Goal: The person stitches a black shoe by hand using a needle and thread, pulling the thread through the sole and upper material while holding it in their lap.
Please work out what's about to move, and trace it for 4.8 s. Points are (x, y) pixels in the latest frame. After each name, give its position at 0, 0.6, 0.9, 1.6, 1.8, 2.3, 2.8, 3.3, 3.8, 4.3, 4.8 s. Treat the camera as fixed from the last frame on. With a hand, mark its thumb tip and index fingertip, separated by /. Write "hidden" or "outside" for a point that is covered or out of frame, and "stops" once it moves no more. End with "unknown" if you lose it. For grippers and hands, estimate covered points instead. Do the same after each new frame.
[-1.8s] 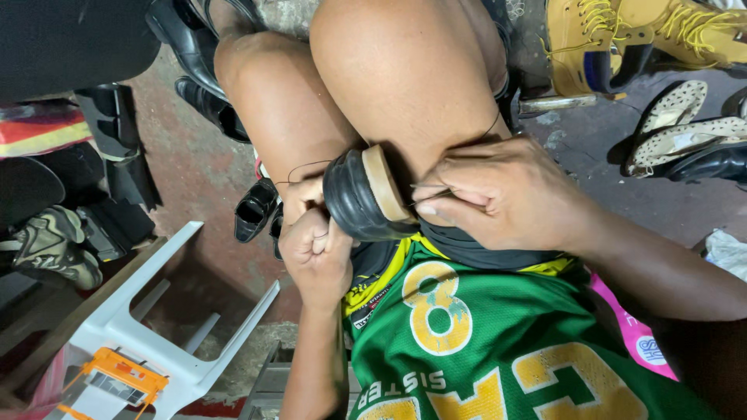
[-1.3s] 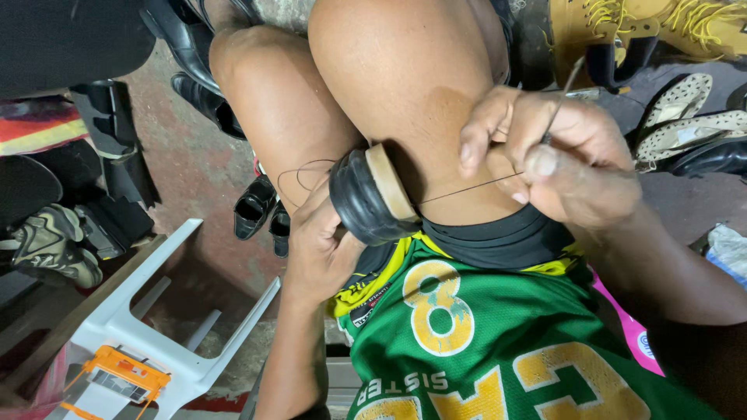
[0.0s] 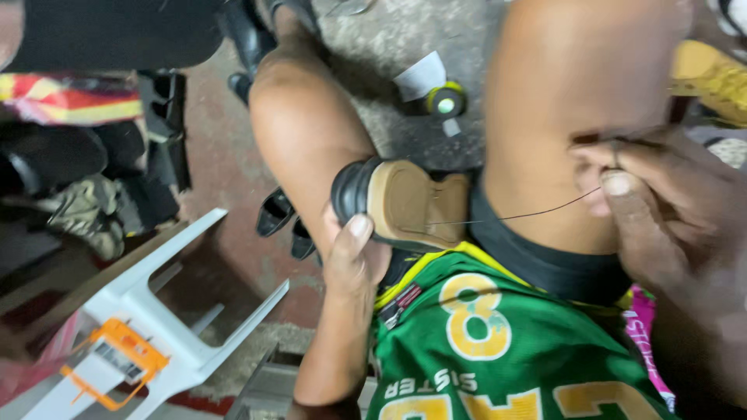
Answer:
black leather shoe with tan sole: (397, 204) (390, 219) (393, 207) (424, 204) (427, 200) (437, 198) (446, 203) (449, 196) (454, 192) (489, 201) (509, 193)
stitching awl with wooden handle: (615, 157) (404, 248) (422, 238) (464, 227) hidden hidden hidden hidden hidden (619, 200) (639, 190)
black thread: (519, 216) (478, 150) (478, 150) (478, 150) (478, 150) (478, 150) (478, 150) (478, 150) (493, 146) (471, 167) (495, 159)
left hand: (361, 223)/(370, 177) (353, 227)/(380, 182) (372, 228)/(389, 185) (444, 256)/(431, 206) (446, 255)/(436, 209) (451, 254)/(443, 216) (453, 262)/(455, 210) (458, 257)/(459, 201) (438, 238)/(424, 223) (334, 208)/(332, 208) (434, 243)/(427, 237)
right hand: (617, 170)/(589, 146) (428, 255)/(398, 234) (454, 255)/(423, 229) (506, 242)/(466, 223) (493, 241)/(470, 221) (535, 238)/(493, 219) (526, 257)/(495, 229) (496, 238)/(497, 222) (526, 224)/(518, 213) (584, 225)/(581, 215) (605, 213)/(599, 207)

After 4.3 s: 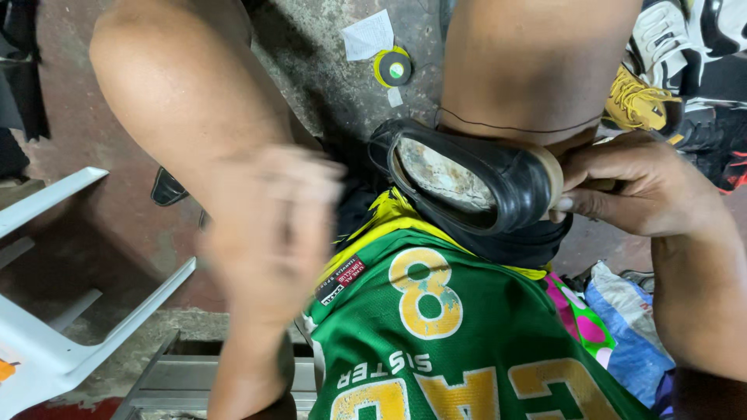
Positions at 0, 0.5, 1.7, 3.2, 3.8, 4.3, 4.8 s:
black leather shoe with tan sole: (469, 177) (486, 172) (465, 165) (452, 184) (456, 189) (460, 192) (441, 173)
stitching awl with wooden handle: (598, 184) (610, 176) hidden hidden hidden hidden (538, 173)
black thread: (519, 128) (528, 125) (513, 119) (491, 131) (516, 127) (516, 127) (491, 172)
left hand: (323, 168)/(322, 167) (437, 218)/(426, 211) (431, 199)/(435, 188) (420, 201)/(414, 198) (427, 217)/(421, 176) (475, 206)/(476, 148) (452, 202)/(444, 150)
right hand: (562, 207)/(560, 197) (575, 197)/(571, 190) (510, 217)/(498, 189) (477, 206)/(515, 184) (467, 212)/(504, 180) (474, 215)/(496, 189) (529, 201)/(548, 175)

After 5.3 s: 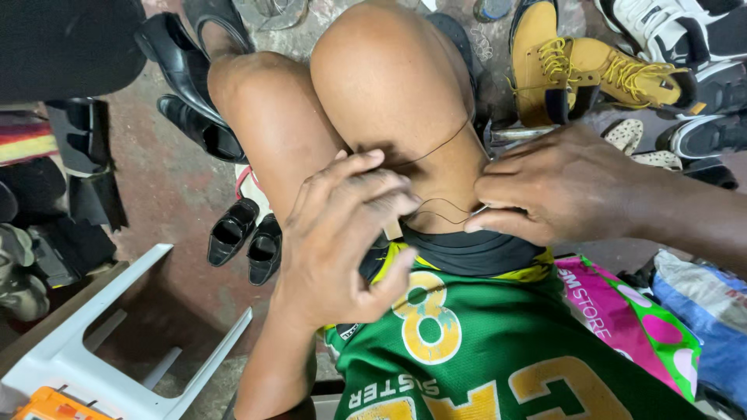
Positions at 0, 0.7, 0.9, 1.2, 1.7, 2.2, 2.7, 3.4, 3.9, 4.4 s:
black leather shoe with tan sole: (388, 228) (364, 192) (355, 191) (355, 191) (357, 192) (376, 206) (373, 191) (405, 190) (421, 196) (424, 186)
stitching awl with wooden handle: (480, 210) (490, 221) (493, 225) (498, 230) (499, 229) (499, 226) (500, 224) (497, 197) (535, 190) (527, 192)
black thread: (444, 209) (436, 133) (424, 132) (421, 205) (420, 151) (434, 153) (438, 214) (463, 125) (482, 129) hidden
left hand: (418, 251)/(407, 199) (315, 210)/(307, 184) (301, 216)/(285, 165) (406, 266)/(392, 197) (437, 282)/(362, 181) (448, 276)/(372, 168) (348, 222)/(332, 199) (327, 209)/(334, 228) (429, 206)/(415, 190) (364, 237)/(368, 247)
right hand: (473, 233)/(493, 198) (399, 227)/(396, 198) (396, 246)/(403, 234) (449, 262)/(453, 258) (438, 184)/(447, 178) (539, 132)/(529, 151) (492, 232)/(469, 187) (448, 229)/(451, 153) (491, 224)/(491, 143) (472, 223)/(483, 142)

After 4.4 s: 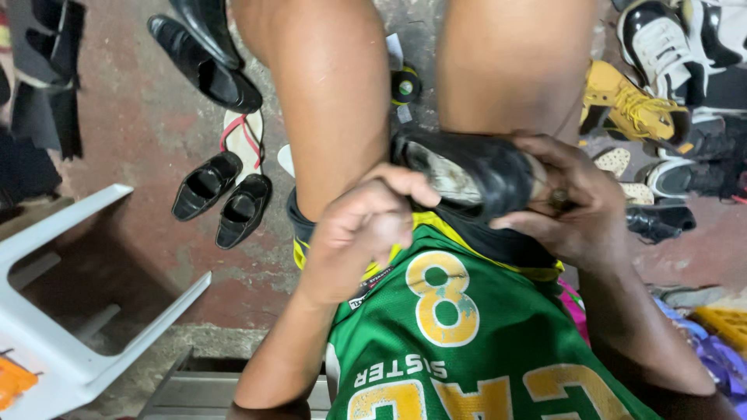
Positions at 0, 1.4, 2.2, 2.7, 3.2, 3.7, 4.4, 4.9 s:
black leather shoe with tan sole: (469, 173) (441, 170) (424, 181) (411, 184) (409, 183) (424, 186) (423, 201) (388, 179)
stitching awl with wooden handle: (558, 197) (498, 199) (498, 207) (477, 197) (457, 189) (583, 164) (530, 160) (565, 200)
black thread: hidden (338, 171) (359, 131) (363, 130) (363, 132) (554, 181) (506, 195) (514, 179)
left hand: (397, 216)/(398, 227) (253, 190)/(226, 226) (403, 207)/(396, 193) (397, 217)/(396, 214) (395, 209)/(389, 195) (411, 216)/(416, 201) (410, 230)/(373, 235) (379, 220)/(380, 186)
right hand: (494, 220)/(522, 140) (436, 223)/(449, 144) (455, 248)/(472, 121) (429, 249)/(468, 138) (423, 235)/(459, 191) (582, 159)/(557, 182) (509, 172)/(510, 201) (590, 175)/(542, 171)

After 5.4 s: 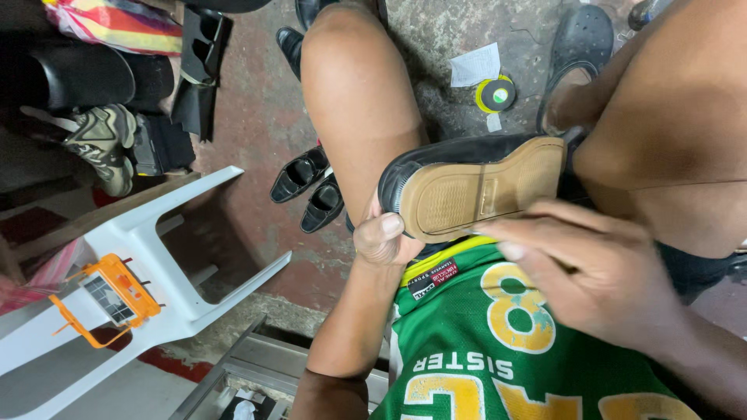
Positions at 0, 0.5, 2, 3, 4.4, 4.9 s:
black leather shoe with tan sole: (473, 187) (450, 181) (488, 180) (491, 177) (562, 171) (565, 178)
stitching awl with wooden handle: (490, 226) (453, 220) hidden hidden (724, 209) (726, 208)
left hand: (394, 220)/(428, 166) (406, 221)/(430, 161) (503, 246)/(498, 203) (505, 239)/(501, 203) (550, 213)/(549, 189) (526, 192)/(521, 182)
right hand: (520, 249)/(495, 227) (481, 245)/(451, 217) (587, 242)/(550, 217) (554, 225)/(558, 214) (680, 222)/(660, 211) (684, 222)/(667, 210)

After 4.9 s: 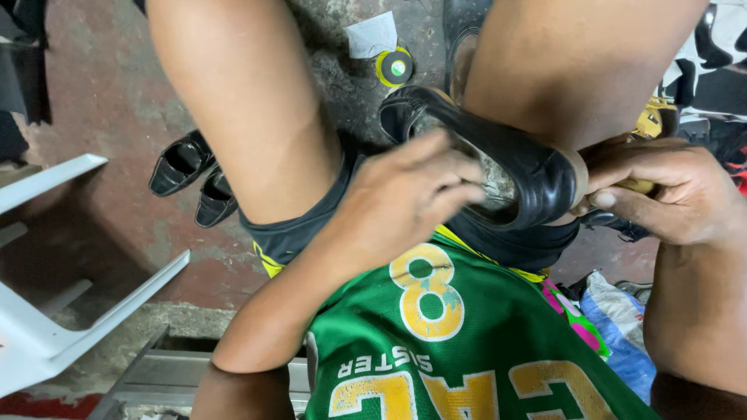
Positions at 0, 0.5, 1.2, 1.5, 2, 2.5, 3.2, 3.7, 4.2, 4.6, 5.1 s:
black leather shoe with tan sole: (496, 161) (485, 157) (453, 158) (447, 158) (437, 158) (426, 152) (436, 146) (436, 159) (439, 152) (447, 156) (435, 140)
stitching awl with wooden handle: (630, 184) (625, 180) (564, 190) (561, 194) hidden hidden hidden hidden (525, 158) (604, 165) (511, 191)
black thread: hidden hidden (545, 144) (544, 145) (531, 140) (523, 133) (523, 122) (512, 128) (500, 162) (505, 169) (515, 175)
left hand: (469, 181)/(463, 170) (450, 195)/(440, 194) (441, 197)/(441, 194) (431, 196)/(432, 202) (424, 197)/(425, 203) (420, 194)/(414, 204) (419, 179)/(426, 171) (423, 183)/(422, 182) (432, 183)/(432, 183) (416, 208)/(428, 181) (513, 207)/(513, 175)
right hand: (598, 199)/(584, 188) (592, 191)/(579, 181) (532, 197)/(515, 185) (532, 198)/(516, 186) (520, 196)/(499, 179) (499, 201)/(486, 179) (493, 192)/(505, 180) (488, 198)/(508, 171) (494, 190)/(556, 160) (552, 157)/(600, 157) (510, 192)/(554, 182)

